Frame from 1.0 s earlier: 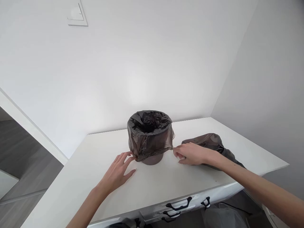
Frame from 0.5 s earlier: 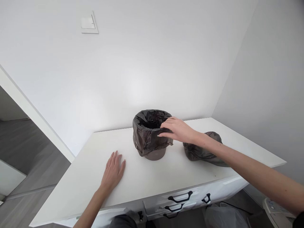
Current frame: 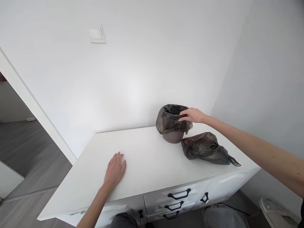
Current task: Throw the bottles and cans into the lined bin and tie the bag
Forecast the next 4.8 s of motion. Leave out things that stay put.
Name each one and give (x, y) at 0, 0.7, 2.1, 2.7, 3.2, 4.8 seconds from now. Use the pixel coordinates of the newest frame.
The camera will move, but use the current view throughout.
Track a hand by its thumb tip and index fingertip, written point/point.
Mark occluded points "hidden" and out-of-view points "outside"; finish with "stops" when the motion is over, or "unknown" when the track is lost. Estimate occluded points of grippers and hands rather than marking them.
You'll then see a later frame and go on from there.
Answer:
small bin lined with a black bag: (173, 124) (188, 120) stops
right hand: (177, 120)/(180, 120) (173, 156)/(167, 148) (167, 163)/(163, 154) stops

